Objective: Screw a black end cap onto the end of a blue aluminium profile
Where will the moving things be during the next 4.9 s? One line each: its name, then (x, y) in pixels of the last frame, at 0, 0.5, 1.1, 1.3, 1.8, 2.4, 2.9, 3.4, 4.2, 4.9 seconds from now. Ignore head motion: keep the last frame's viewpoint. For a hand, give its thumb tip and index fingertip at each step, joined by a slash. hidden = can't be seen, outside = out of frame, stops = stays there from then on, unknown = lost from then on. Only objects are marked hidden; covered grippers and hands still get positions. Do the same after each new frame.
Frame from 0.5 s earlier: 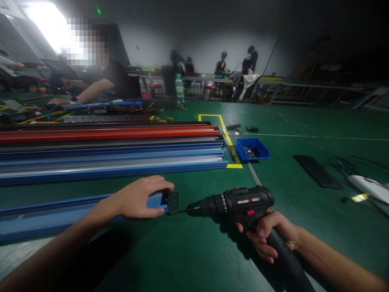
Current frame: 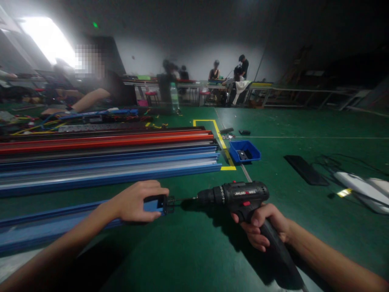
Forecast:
black cordless drill: (246, 203) (247, 202) (246, 198) (246, 200) (245, 201) (246, 205) (243, 207) (242, 206) (240, 198) (238, 194)
left hand: (159, 213)/(169, 198) (162, 210)/(172, 192) (162, 210)/(172, 190) (163, 210)/(172, 190) (163, 209)/(172, 193) (163, 209)/(172, 194) (163, 209)/(172, 193) (163, 208)/(173, 192) (173, 190)/(171, 197) (173, 190)/(170, 193)
right hand: (255, 224)/(236, 221) (254, 218)/(237, 217) (252, 210)/(236, 213) (251, 209)/(236, 214) (248, 215)/(235, 215) (248, 218)/(238, 222) (247, 221)/(234, 224) (245, 220)/(234, 224) (248, 215)/(233, 218) (239, 202)/(230, 215)

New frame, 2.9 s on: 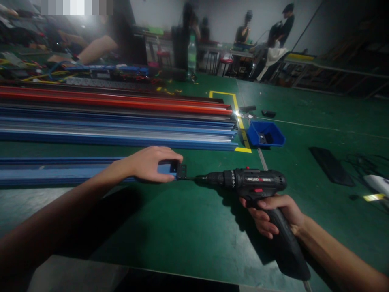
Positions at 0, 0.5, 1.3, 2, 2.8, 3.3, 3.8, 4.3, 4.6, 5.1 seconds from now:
black cordless drill: (258, 191) (257, 190) (256, 182) (255, 177) (253, 181) stops
left hand: (172, 177)/(182, 165) (172, 177)/(183, 163) (183, 161)/(180, 168) stops
right hand: (260, 205)/(245, 205) (258, 203)/(244, 204) (262, 199)/(244, 199) (254, 185)/(241, 195) (256, 200)/(241, 199) (255, 200)/(243, 199) (254, 199)/(240, 199) stops

